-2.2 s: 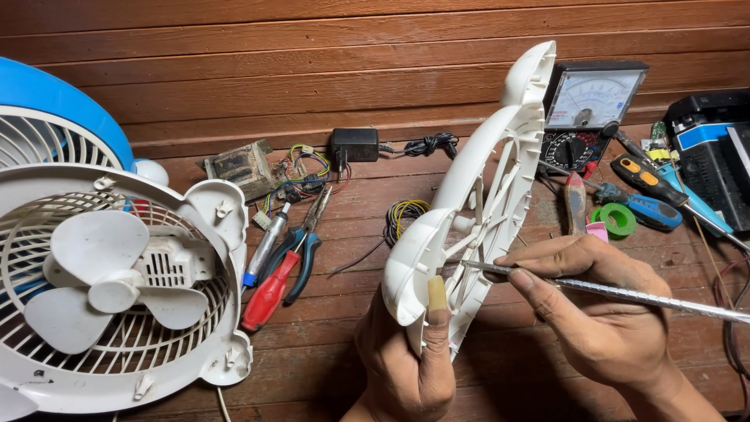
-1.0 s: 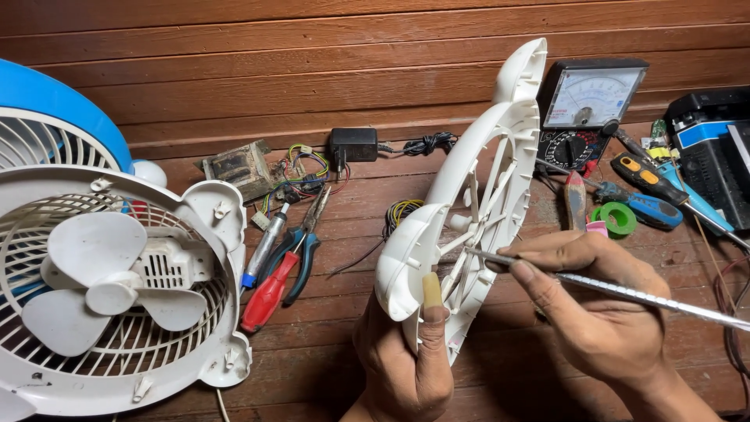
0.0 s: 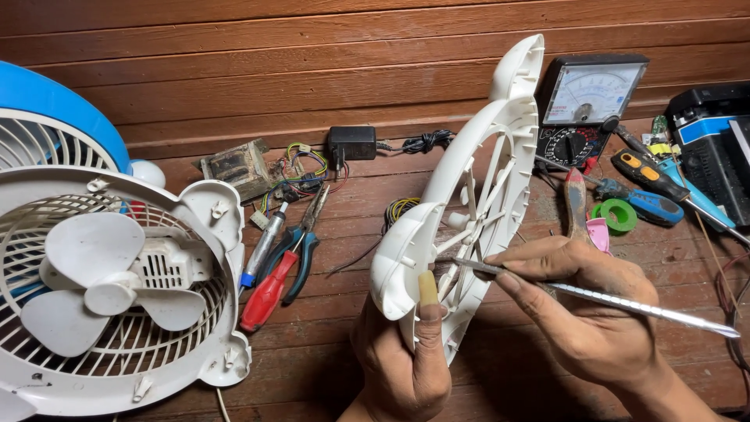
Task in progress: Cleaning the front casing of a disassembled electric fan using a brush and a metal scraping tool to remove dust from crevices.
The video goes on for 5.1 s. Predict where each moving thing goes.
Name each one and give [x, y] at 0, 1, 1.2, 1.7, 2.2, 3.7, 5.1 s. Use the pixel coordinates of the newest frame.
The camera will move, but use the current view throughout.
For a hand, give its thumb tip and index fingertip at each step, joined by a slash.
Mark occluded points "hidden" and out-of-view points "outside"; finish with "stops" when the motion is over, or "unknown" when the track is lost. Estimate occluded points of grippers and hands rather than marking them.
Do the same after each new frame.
white plastic fan front casing: [466, 206] [463, 208] [477, 206] [498, 205] stops
long metal scraping rod: [595, 297] [618, 271] [627, 236] [621, 202] [626, 199] [565, 210] [550, 223]
left hand: [428, 312]/[418, 273] [425, 310]/[403, 265] [435, 316]/[424, 282] [443, 324]/[432, 285] [446, 317]/[430, 277] [440, 313]/[428, 286] [437, 318]/[424, 283]
right hand: [505, 277]/[513, 277] [533, 254]/[539, 256] [551, 235]/[537, 256] [542, 217]/[510, 245] [542, 225]/[520, 237] [501, 243]/[495, 250] [489, 259]/[484, 264]

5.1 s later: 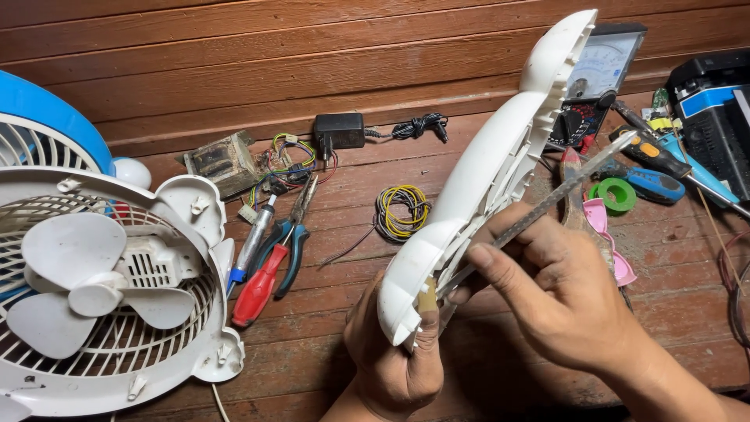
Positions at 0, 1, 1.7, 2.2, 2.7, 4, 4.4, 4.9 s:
white plastic fan front casing: [486, 188] [478, 186] [452, 196] [468, 200] [484, 194] [456, 205] [456, 206] [461, 211]
long metal scraping rod: [541, 210] [565, 223] [608, 212] [565, 206] [556, 214] [582, 228] [543, 220] [535, 219]
left hand: [425, 313]/[413, 277] [423, 307]/[423, 276] [386, 277]/[408, 263] [404, 291]/[428, 283] [419, 301]/[428, 277] [364, 258]/[388, 235] [352, 253]/[391, 235] [361, 259]/[398, 241]
right hand: [478, 250]/[474, 255] [485, 256]/[482, 261] [511, 230]/[504, 235] [500, 223]/[495, 230] [496, 234]/[488, 251] [497, 239]/[488, 242] [482, 232]/[476, 230] [475, 236]/[474, 233]

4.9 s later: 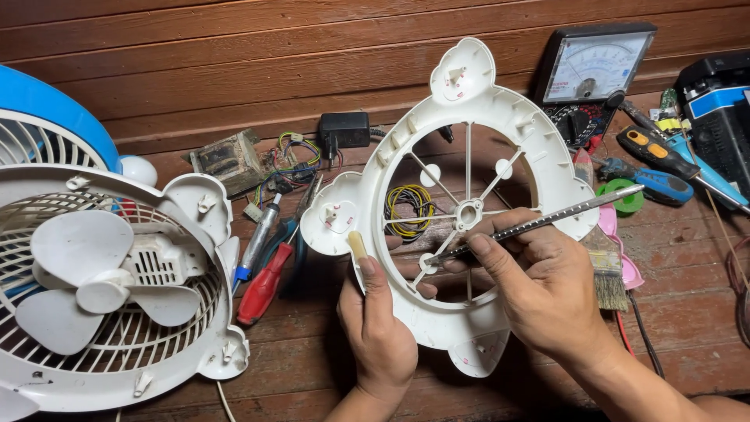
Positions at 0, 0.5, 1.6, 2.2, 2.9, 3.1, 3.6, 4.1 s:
white plastic fan front casing: [464, 213] [468, 210] [470, 214] [471, 212] [475, 214] [459, 201] [368, 149] [405, 179]
long metal scraping rod: [539, 222] [546, 220] [541, 223] [546, 218] [556, 218] [638, 206] [511, 249] [518, 310]
left hand: [363, 261]/[401, 243] [364, 260]/[402, 241] [367, 263]/[401, 244] [366, 261]/[402, 241] [370, 261]/[405, 242] [354, 256]/[384, 231] [275, 236]/[296, 200] [329, 250]/[362, 238]
right hand: [478, 239]/[477, 235] [481, 234]/[478, 234] [479, 239]/[476, 236] [484, 235]/[483, 233] [490, 233]/[487, 233] [560, 204]/[539, 202] [507, 288]/[526, 261] [554, 248]/[602, 210]

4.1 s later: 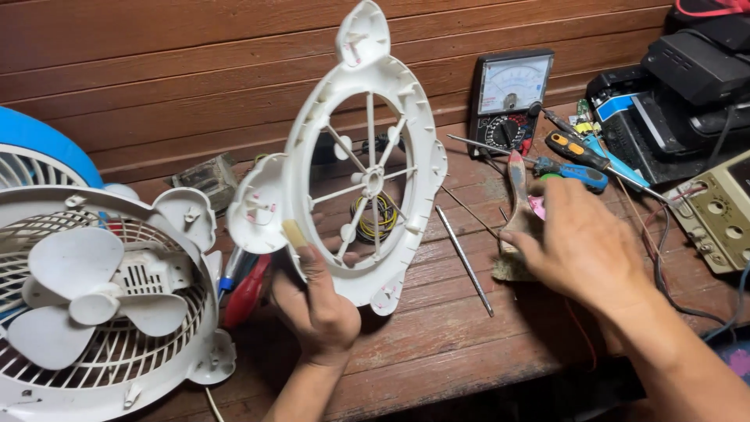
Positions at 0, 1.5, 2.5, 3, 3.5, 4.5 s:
white plastic fan front casing: [368, 182] [408, 191] [423, 204] [426, 203] [423, 205] [418, 211]
wooden paintbrush with red tip: [520, 217] [523, 252] [504, 311] [534, 280] [518, 308] [542, 244]
left hand: [307, 244]/[336, 237] [359, 279]/[377, 268] [361, 272]/[369, 250] [364, 276]/[383, 269] [363, 272]/[369, 253] [338, 250]/[342, 221]
right hand: [504, 236]/[538, 200] [471, 270]/[454, 244] [480, 295]/[463, 265] [512, 272]/[499, 249] [497, 297]/[479, 262] [504, 229]/[498, 218]

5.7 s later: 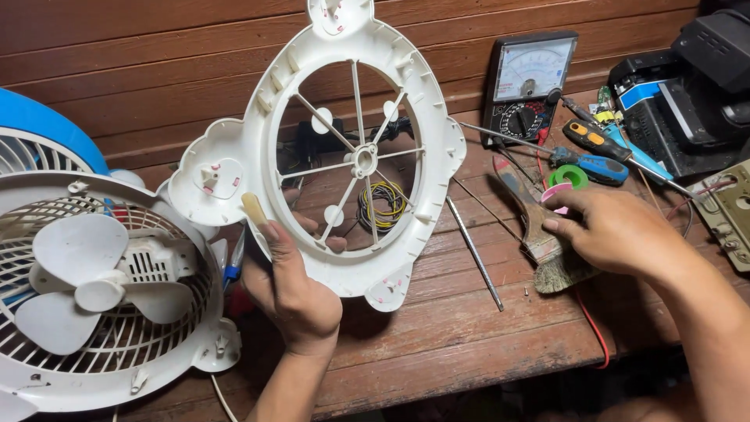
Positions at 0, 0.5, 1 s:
white plastic fan front casing: [357, 159] [376, 173] [383, 183]
long metal scraping rod: [475, 254] [465, 245] [557, 193]
left hand: [270, 225]/[301, 211] [297, 232]/[323, 220] [305, 246]/[339, 247]
right hand: [547, 222]/[549, 202] [469, 262]/[489, 245] [548, 202]/[554, 214]

